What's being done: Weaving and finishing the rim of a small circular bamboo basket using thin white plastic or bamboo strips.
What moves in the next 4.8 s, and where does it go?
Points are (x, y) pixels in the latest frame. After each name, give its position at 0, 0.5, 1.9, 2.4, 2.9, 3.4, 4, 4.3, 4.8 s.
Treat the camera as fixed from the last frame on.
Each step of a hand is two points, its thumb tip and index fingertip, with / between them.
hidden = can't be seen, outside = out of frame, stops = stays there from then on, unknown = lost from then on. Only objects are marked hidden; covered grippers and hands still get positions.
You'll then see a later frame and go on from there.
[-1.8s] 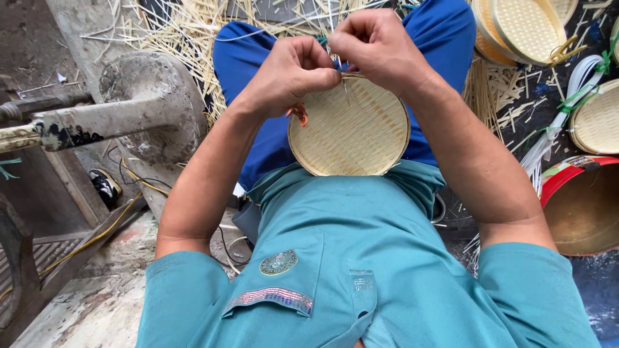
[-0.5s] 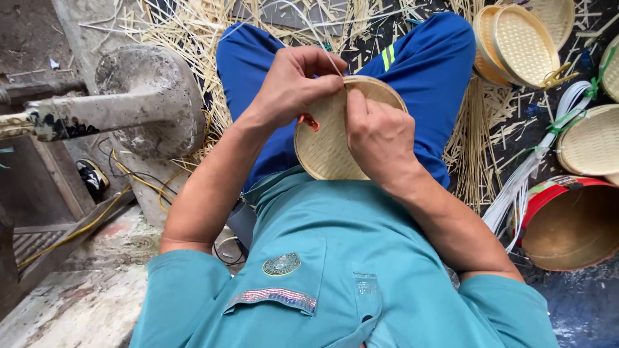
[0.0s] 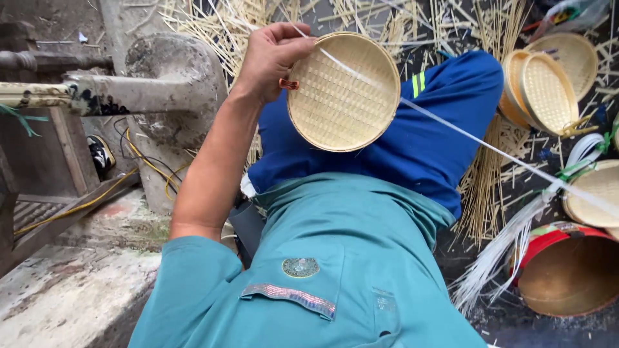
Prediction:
small round woven bamboo basket: (343, 92) (356, 126) (385, 140) (386, 126) (388, 132) (387, 128) (335, 66) (348, 73) (359, 113)
thin white plastic strip: hidden hidden (415, 132) (488, 144) (497, 130) (474, 155) (400, 139) (385, 141) (362, 145)
left hand: (311, 41)/(308, 30) (342, 75)/(348, 53) (388, 109)/(404, 71) (380, 91)/(389, 46) (383, 93)/(391, 71) (373, 86)/(378, 67) (297, 23)/outside (316, 28)/(315, 9) (360, 62)/(367, 50)

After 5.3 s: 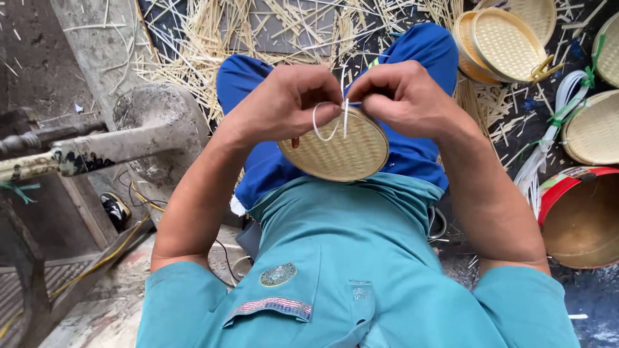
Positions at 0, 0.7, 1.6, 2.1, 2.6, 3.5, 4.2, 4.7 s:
small round woven bamboo basket: (335, 141) (319, 131) (310, 144) (316, 132) (350, 147) (338, 148) stops
thin white plastic strip: (344, 118) (376, 89) (367, 89) (371, 92) (392, 90) (360, 96) (368, 98) (367, 104)
long thin bamboo strip: hidden hidden (491, 140) (536, 193) (513, 170) (420, 77) (418, 56) (393, 80)
left hand: (337, 114)/(339, 99) (295, 89)/(295, 80) (283, 95)/(282, 88) (285, 85)/(284, 82) (343, 98)/(344, 98) (336, 101)/(332, 101) (345, 93)/(337, 101) (339, 105)/(344, 97)
right hand: (364, 102)/(350, 101) (481, 125)/(485, 122) (493, 162)/(492, 160) (525, 229)/(527, 228) unknown

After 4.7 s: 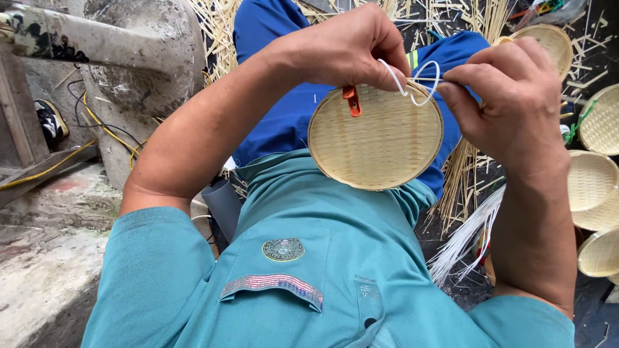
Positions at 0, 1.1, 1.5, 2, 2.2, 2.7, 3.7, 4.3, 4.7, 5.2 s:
thin white plastic strip: (426, 97) (402, 94) (403, 93) (414, 107) (406, 135) (418, 164) (401, 153) (400, 151) (406, 149) (409, 71)
long thin bamboo strip: (464, 80) (481, 115) (532, 151) (547, 175) (541, 161) (544, 163) (559, 202) (556, 202) (528, 150) (577, 206)
left hand: (396, 88)/(400, 81) (396, 85)/(389, 82) (396, 85)/(392, 83) (398, 88)/(397, 84) (396, 87)/(395, 83) (395, 88)/(393, 85) (408, 97)/(400, 91) (405, 93)/(400, 89) (391, 78)/(391, 75) (397, 86)/(397, 80)
right hand: (446, 87)/(455, 81) (417, 88)/(421, 90) (403, 110)/(415, 97) (406, 137)/(418, 129) (404, 170)/(415, 157) (418, 198)/(425, 189) (416, 96)/(420, 88) (415, 97)/(419, 88) (403, 106)/(411, 91) (404, 83)/(420, 77)

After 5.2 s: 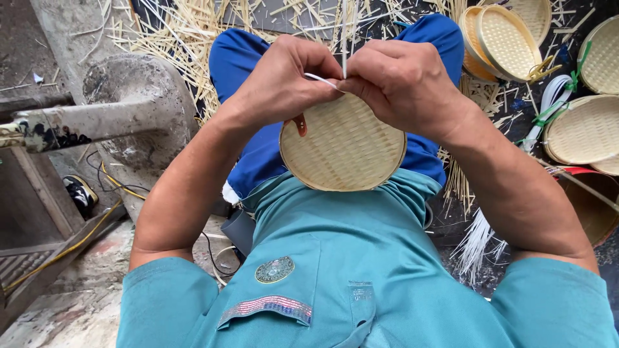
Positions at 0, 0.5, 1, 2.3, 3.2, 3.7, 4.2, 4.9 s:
small round woven bamboo basket: (342, 137) (347, 138) (338, 137) (334, 134) (334, 144) (393, 111) (366, 120) (345, 122)
thin white plastic strip: (342, 72) (348, 76) (340, 87) (310, 194) (326, 207) (370, 215) (346, 182) (323, 194)
long thin bamboo strip: (532, 159) (560, 174) (481, 124) (480, 126) (467, 124) (431, 107) hidden hidden
left hand: (338, 89)/(337, 83) (345, 89)/(346, 90) (337, 87)/(342, 85) (336, 84)/(344, 82) (340, 92)/(346, 87) (383, 104)/(387, 95) (366, 134)/(338, 110) (346, 155)/(344, 139)
right hand: (340, 85)/(352, 76) (350, 69)/(358, 74) (348, 82)/(359, 80) (326, 178)/(319, 165) (352, 104)/(348, 93) (400, 81)/(400, 84) (388, 128)/(388, 130) (358, 148)/(362, 147)

